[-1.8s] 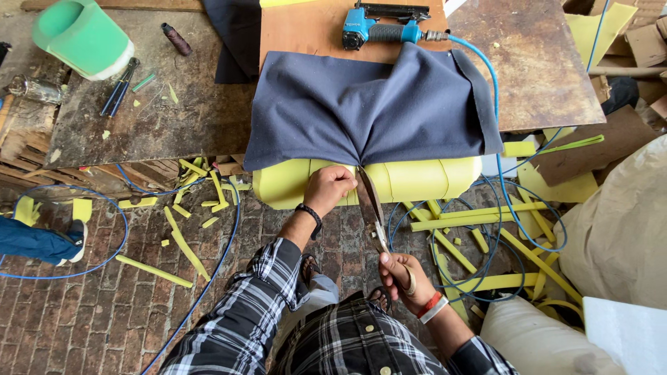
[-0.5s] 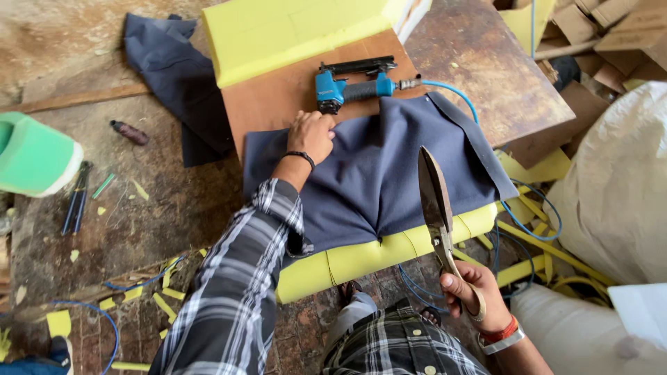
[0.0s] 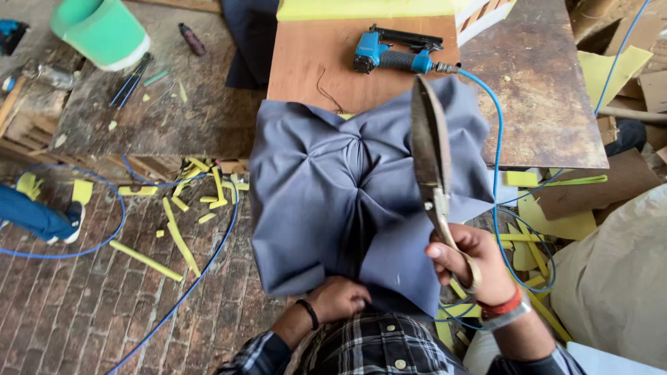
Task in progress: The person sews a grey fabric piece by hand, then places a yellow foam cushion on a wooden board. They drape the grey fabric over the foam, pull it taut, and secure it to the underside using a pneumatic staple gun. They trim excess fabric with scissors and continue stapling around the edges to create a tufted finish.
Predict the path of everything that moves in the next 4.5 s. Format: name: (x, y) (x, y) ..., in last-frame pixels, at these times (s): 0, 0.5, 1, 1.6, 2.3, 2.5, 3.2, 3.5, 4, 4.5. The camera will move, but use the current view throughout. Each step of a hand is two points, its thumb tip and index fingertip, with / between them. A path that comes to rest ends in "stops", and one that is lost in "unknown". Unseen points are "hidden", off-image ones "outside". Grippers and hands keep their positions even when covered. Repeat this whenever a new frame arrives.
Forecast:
large brass-handled scissors: (438, 198) (431, 212) (374, 161) (373, 195) (341, 86) (337, 77) (325, 73) stops
grey tufted fabric piece: (360, 187) (364, 168) (387, 200) (373, 212) (368, 200) (371, 203) (358, 173) (364, 167) (353, 176) (363, 168)
left hand: (357, 302)/(365, 296) (347, 180)/(344, 163) (358, 188)/(361, 185) (367, 150)/(362, 150) (302, 149)/(306, 122) (293, 135)/(293, 126) (471, 208)/(447, 186) (464, 183)/(445, 160) (453, 181)/(446, 166) (354, 198)/(352, 194)
right hand: (431, 247)/(437, 258) (425, 248)/(428, 261) (409, 207)/(390, 237) (405, 243)/(389, 269) (349, 128)/(366, 131) (361, 118)/(371, 109) (457, 177)/(458, 184) (468, 166)/(461, 161) (416, 172)/(408, 166) (418, 173)/(412, 167)

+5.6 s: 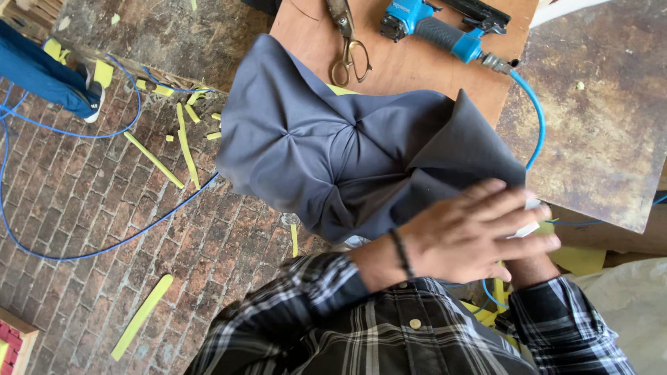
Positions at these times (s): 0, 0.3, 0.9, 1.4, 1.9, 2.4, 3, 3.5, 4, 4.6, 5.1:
blue pneumatic staple gun: (440, 23) (440, 23) (440, 23) (440, 23) (440, 23) (452, 29) (465, 154) (457, 158) (448, 164) (475, 159) (440, 167)
grey tufted fabric piece: (360, 156) (342, 153) (328, 155) stops
thin dark thread: hidden (435, 180) (436, 179) (449, 188) stops
left hand: (500, 245)/(525, 213) (381, 198)/(391, 190) (397, 175)/(399, 155) (386, 177)/(390, 164) (392, 186)/(393, 177) (401, 181)/(400, 174) (413, 178)/(411, 173) (416, 178)/(411, 172) (411, 176)/(405, 166) (411, 173)/(403, 165) (412, 170)/(405, 162)
right hand: (451, 186)/(451, 180) (440, 182)/(439, 177) (427, 174)/(425, 170) (459, 195)/(458, 193) (493, 136)/(489, 132) (450, 68)/(461, 31) (480, 177)/(488, 174) (478, 174)/(491, 172) (472, 182)/(480, 177) (489, 178)/(500, 181) (478, 181)/(483, 182)

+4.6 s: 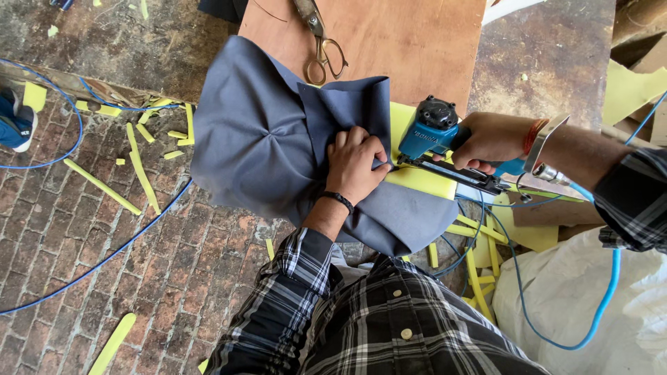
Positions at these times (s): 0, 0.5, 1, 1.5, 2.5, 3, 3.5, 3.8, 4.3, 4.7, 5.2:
large brass-handled scissors: (317, 29) (317, 29) (317, 29) (317, 29) (479, 209) (453, 225) (455, 211) (469, 221) (385, 45) (376, 35) (369, 38)
blue pneumatic staple gun: (450, 144) (421, 153) (463, 108) (442, 29) (436, 39) stops
grey tufted fabric piece: (311, 151) (311, 149) (309, 150) (308, 148) (313, 155) (314, 155) (314, 155) (314, 155) (314, 155) (314, 155) (342, 169)
thin dark thread: (432, 168) (432, 168) (432, 168) (432, 168) (434, 159) (417, 135) (419, 136) (416, 128) (271, 174) hidden hidden
left hand: (387, 169)/(379, 160) (387, 166)/(381, 158) (383, 166)/(378, 159) (389, 171)/(385, 170) (406, 174)/(404, 174) (380, 151)/(378, 149) (383, 149)/(381, 148) (376, 140)/(376, 140) (258, 172)/(257, 168) (127, 224)/(101, 214) (326, 158)/(333, 133)
right hand: (459, 165)/(469, 167) (451, 168)/(455, 168) (463, 129)/(468, 122) (416, 49)/(410, 19) (455, 242)/(461, 253) (441, 256)/(465, 261) (449, 238)/(470, 241) (458, 248)/(480, 253) (374, 78)/(391, 87) (388, 73)/(398, 56) (472, 213)/(472, 217)

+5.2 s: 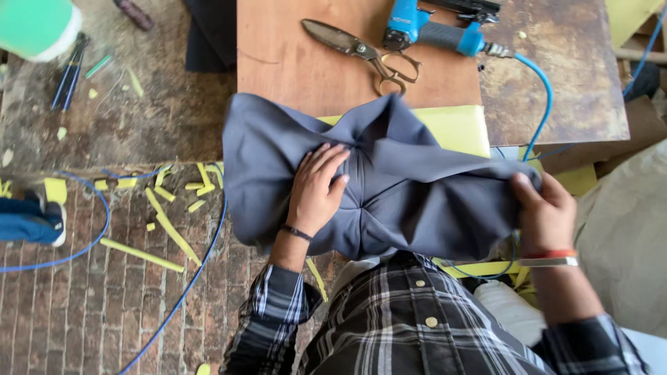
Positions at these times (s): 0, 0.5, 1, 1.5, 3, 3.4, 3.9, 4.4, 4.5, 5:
grey tufted fabric piece: (370, 182) (371, 170) (379, 171) (402, 188) (392, 184) (398, 182) (390, 189) (391, 182) (392, 184) (400, 178)
left hand: (349, 175)/(349, 149) (343, 184)/(339, 158) (266, 172)/(247, 169) (340, 191)/(328, 184) (330, 174)/(329, 182) (333, 174)/(324, 182) (329, 178)/(324, 165) (322, 178)/(316, 170) (320, 178)/(316, 165) (319, 180)/(313, 170)
right hand: (507, 184)/(508, 188) (469, 184)/(465, 181) (351, 206)/(354, 193) (320, 234)/(324, 226) (371, 206)/(377, 200) (367, 211)/(367, 205) (359, 132)/(368, 94) (358, 110)/(364, 94) (362, 135)/(363, 121) (366, 170)/(373, 162)

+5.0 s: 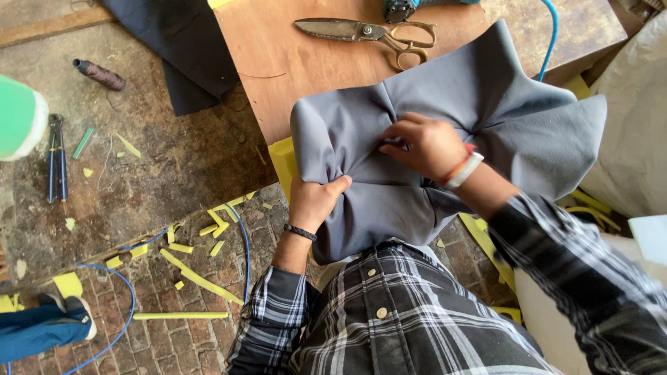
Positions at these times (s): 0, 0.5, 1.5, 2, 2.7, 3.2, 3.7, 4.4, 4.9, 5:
blue pneumatic staple gun: (412, 7) (412, 7) (412, 7) (412, 7) (412, 7) (412, 7) (412, 7) outside outside outside
grey tufted fabric piece: (432, 146) (436, 144) (458, 132) (465, 132) (465, 135) (468, 134) (469, 137) (452, 145) stops
thin dark thread: hidden hidden hidden hidden (344, 184) (346, 182) (341, 184) (333, 188) (330, 183) (331, 182)
left hand: (348, 177)/(335, 169) (346, 174)/(338, 166) (407, 265)/(406, 227) (366, 172)/(360, 161) (312, 176)/(321, 179) (335, 172)/(340, 187) (323, 175)/(328, 183) (309, 178)/(319, 189) (306, 170)/(314, 181) (307, 170)/(316, 179)
right hand: (391, 150)/(395, 141) (353, 218)/(371, 164) (368, 178)/(380, 175) (387, 167)/(385, 133) (376, 152)/(372, 140) (387, 167)/(377, 146) (366, 162)/(367, 154) (398, 7)/outside outside (438, 0)/outside

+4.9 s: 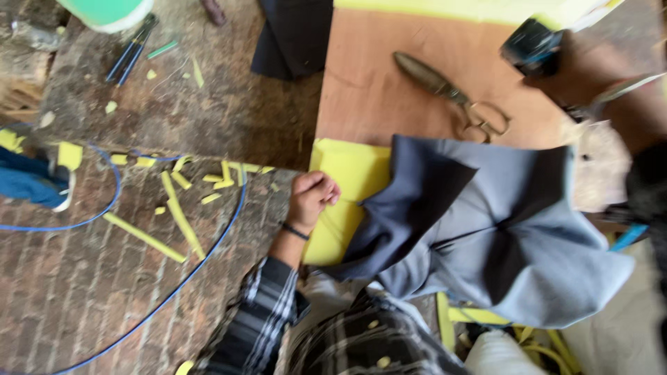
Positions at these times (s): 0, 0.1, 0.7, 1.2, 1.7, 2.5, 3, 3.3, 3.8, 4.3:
large brass-handled scissors: (454, 95) (454, 95) (454, 95) (454, 95) (454, 95) (454, 95) (454, 95) (454, 95) (461, 92) (372, 286)
blue pneumatic staple gun: (544, 57) (548, 61) (421, 198) (409, 207) (416, 195) (416, 195) (535, 38) (503, 53) (510, 64) (510, 64)
thin dark thread: (345, 201) (347, 200) (375, 199) (383, 205) (380, 196) (373, 205) (355, 197) (337, 194) (347, 196) (358, 189)
left hand: (331, 178)/(332, 191) (333, 178)/(335, 191) (363, 174)/(367, 184) (381, 181)/(387, 190) (380, 172)/(388, 178) (377, 170)/(385, 177) (341, 170)/(349, 178) (310, 179)/(320, 186) (315, 168)/(323, 179) (344, 155)/(352, 164)
right hand: (519, 86)/(546, 44) (525, 103)/(550, 74) (449, 220)/(468, 217) (449, 232)/(462, 224) (449, 216)/(456, 215) (441, 217)/(454, 209) (519, 71)/(537, 42) (481, 86)/(478, 63) (467, 120)/(485, 117) (389, 316)/(380, 338)

